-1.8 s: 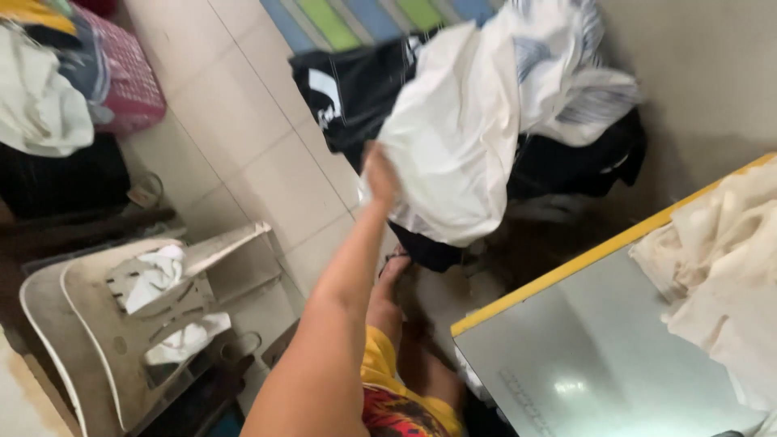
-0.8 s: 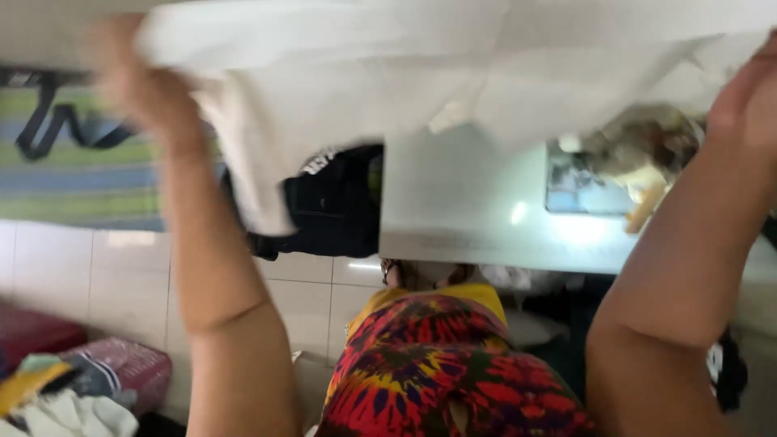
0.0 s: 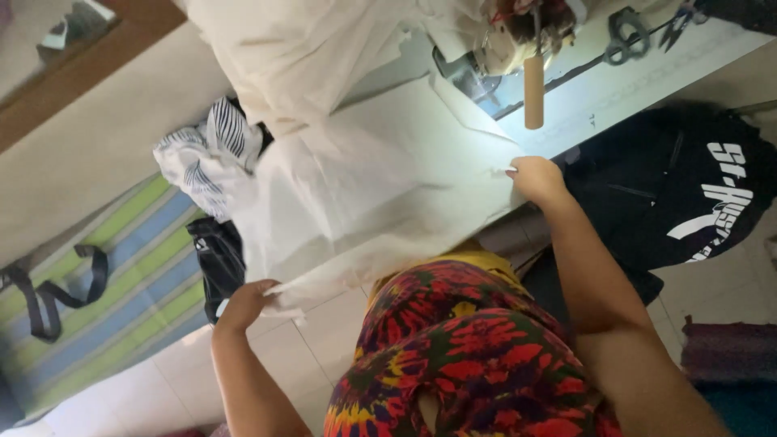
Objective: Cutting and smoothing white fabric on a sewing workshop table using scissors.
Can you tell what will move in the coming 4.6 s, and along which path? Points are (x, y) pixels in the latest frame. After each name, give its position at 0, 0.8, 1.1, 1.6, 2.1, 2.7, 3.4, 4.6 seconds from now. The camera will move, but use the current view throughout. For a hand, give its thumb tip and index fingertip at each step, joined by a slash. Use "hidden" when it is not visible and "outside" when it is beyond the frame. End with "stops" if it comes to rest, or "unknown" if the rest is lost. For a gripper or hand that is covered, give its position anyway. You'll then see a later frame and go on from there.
white fabric piece: (370, 188) (409, 168) (433, 159) (430, 161) (431, 160) (430, 163) (427, 171) (466, 146)
left hand: (278, 295)/(284, 284) (323, 183)/(306, 167) (325, 187)/(311, 169) (320, 181)/(313, 177) (309, 175)/(306, 178) (316, 182)/(304, 183) (306, 197)/(297, 191) (465, 179)/(467, 153)
right hand: (510, 170)/(510, 169) (486, 145)/(479, 131) (548, 95)/(551, 76) (534, 84)/(540, 80) (538, 69)/(546, 73) (537, 66)/(548, 73) (511, 108)/(525, 89) (502, 124)/(499, 100)

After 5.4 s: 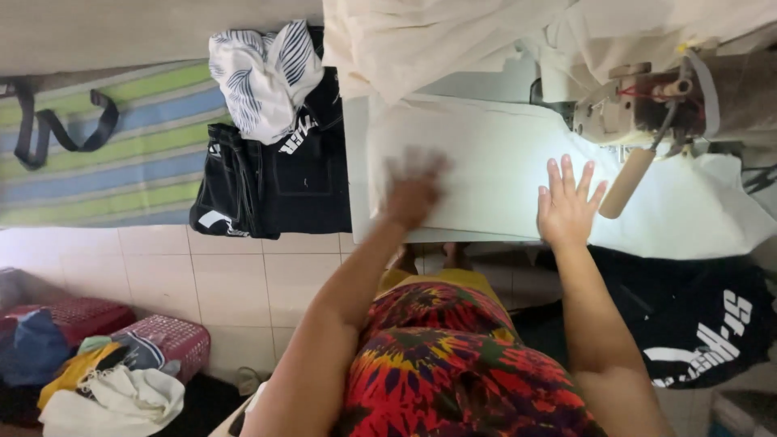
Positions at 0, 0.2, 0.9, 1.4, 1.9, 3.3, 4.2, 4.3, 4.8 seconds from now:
white fabric piece: (534, 176) (539, 173) (513, 166) (519, 166) (515, 164) (428, 169) (487, 182) (488, 177) (492, 184)
left hand: (438, 194)/(440, 169) (331, 136)/(323, 126) (364, 211)/(365, 210) (367, 211)/(365, 209) (357, 194)/(357, 179) (279, 142)/(271, 139) (441, 253)/(445, 235) (442, 253)/(447, 234) (437, 258)/(448, 238)
right hand: (543, 188)/(551, 162) (542, 187)/(553, 162) (538, 188)/(551, 160) (539, 189)/(551, 161) (540, 189)/(551, 161) (470, 182)/(468, 165) (500, 216)/(508, 210) (507, 214)/(506, 210) (512, 220)/(515, 210)

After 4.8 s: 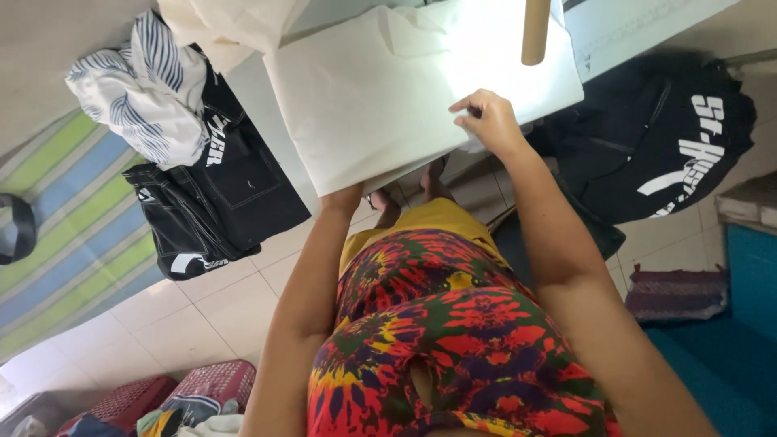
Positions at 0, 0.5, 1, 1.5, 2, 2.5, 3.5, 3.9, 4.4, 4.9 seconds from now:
white fabric piece: (419, 91) (408, 87) (389, 86) (385, 86) (385, 83) (388, 81) (383, 83) (390, 85) (386, 83) (384, 96)
left hand: (402, 193)/(402, 168) (334, 176)/(321, 141) (309, 176)/(298, 139) (307, 178)/(298, 141) (316, 194)/(284, 178) (310, 199)/(299, 174) (308, 199)/(281, 187) (307, 200)/(284, 186) (330, 130)/(318, 99) (340, 149)/(324, 119)
right hand: (455, 119)/(454, 107) (442, 122)/(440, 107) (422, 107)/(417, 96) (426, 108)/(417, 97) (426, 106)/(419, 93) (436, 102)/(422, 89) (430, 108)/(422, 91) (430, 107)/(421, 90) (440, 105)/(430, 87) (402, 43)/(404, 7)

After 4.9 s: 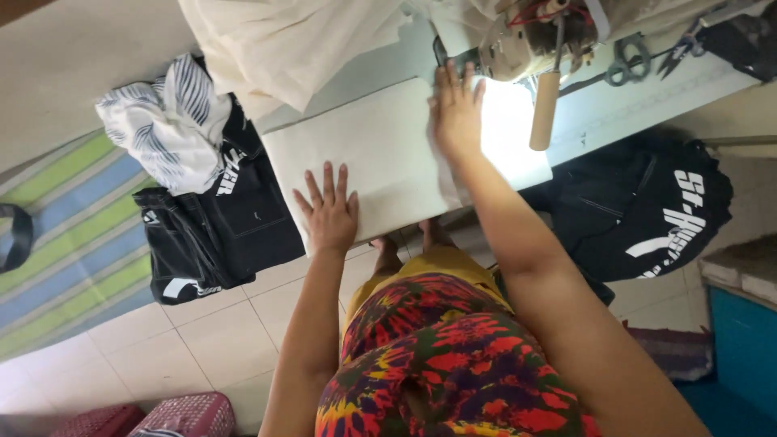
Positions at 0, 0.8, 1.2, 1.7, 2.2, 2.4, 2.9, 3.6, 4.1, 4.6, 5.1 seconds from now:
white fabric piece: (401, 152) (415, 153) (418, 155) (413, 163) (415, 154) (408, 149) (400, 148) (396, 152) (397, 156) (391, 154) (389, 154)
large black-handled scissors: (629, 59) (629, 59) (629, 59) (626, 58) (605, 121) (574, 201) (488, 251) (472, 236) (462, 213) (452, 179) (448, 153)
left hand: (356, 195)/(343, 167) (311, 200)/(298, 213) (305, 200)/(298, 211) (389, 175)/(377, 147) (387, 169)/(376, 141) (393, 168)/(389, 141) (440, 180)/(441, 153) (454, 199)/(439, 152) (451, 209)/(430, 155) stops
right hand: (422, 109)/(426, 79) (471, 132)/(472, 104) (473, 131)/(476, 101) (606, 83)/(614, 61) (590, 147)/(592, 148) (578, 215)/(565, 228) (497, 299)/(491, 290) (466, 273)/(475, 277) (457, 245)/(464, 256) (445, 208)/(454, 220) (443, 183)/(456, 193)

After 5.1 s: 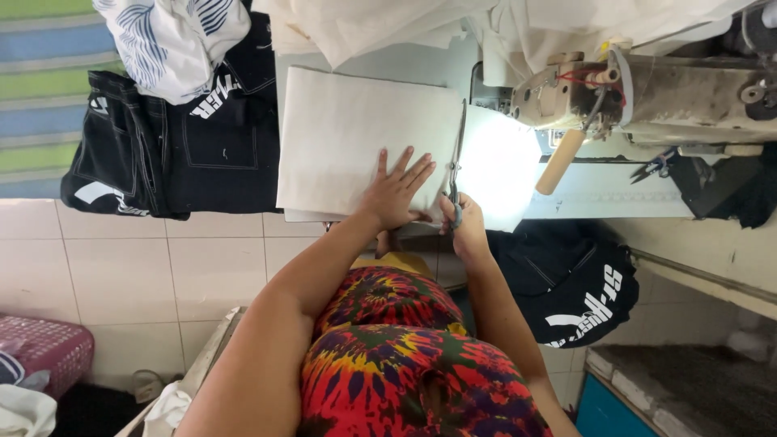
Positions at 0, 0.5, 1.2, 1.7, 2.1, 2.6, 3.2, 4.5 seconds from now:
white fabric piece: (401, 148) (372, 154) (380, 157) (415, 119) (421, 138) (419, 150) stops
large black-handled scissors: (455, 170) (520, 263) (515, 250) (471, 275) (468, 249) (464, 248) (459, 260) (459, 257)
left hand: (433, 220)/(434, 166) (459, 136)/(464, 125) (428, 153)/(424, 119) (442, 184)/(466, 188) (430, 170)/(433, 140) (439, 187)/(435, 150) (441, 207)/(435, 157) (441, 227)/(453, 217)
right hand: (440, 195)/(447, 209) (476, 296)/(485, 295) (483, 291)/(490, 296) (457, 319)/(467, 321) (457, 285)/(462, 291) (459, 289)/(465, 294) (452, 294)/(458, 299) (451, 286)/(456, 293)

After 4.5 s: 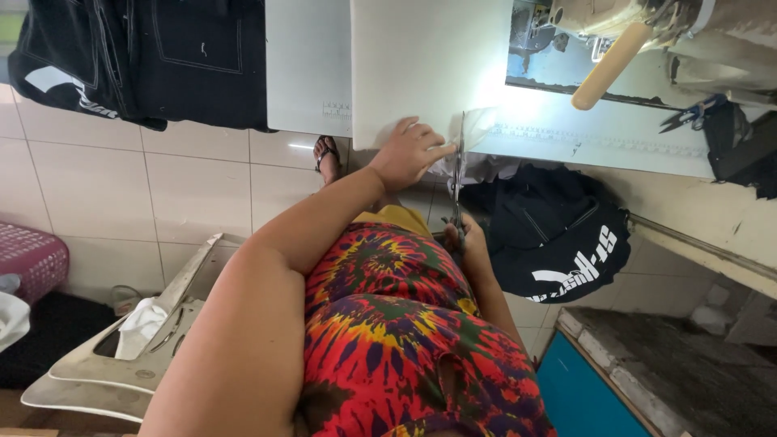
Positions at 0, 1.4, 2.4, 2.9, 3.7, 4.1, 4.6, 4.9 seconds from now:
large black-handled scissors: (458, 188) (454, 169) (450, 163) (452, 146) (448, 142) (449, 130) (454, 106) (456, 89)
left hand: (441, 159)/(455, 148) (439, 105)/(437, 76) (434, 119)/(434, 82) (435, 78)/(432, 32) (439, 59)/(445, 20) (448, 66)/(449, 15) (448, 60)/(445, 11) (447, 61)/(443, 10)
right hand: (443, 223)/(447, 233) (434, 212)/(443, 216) (432, 190)/(441, 200) (433, 181)/(439, 188) (431, 173)/(438, 187) (429, 162)/(437, 172) (432, 135)/(442, 152) (432, 121)/(446, 137)

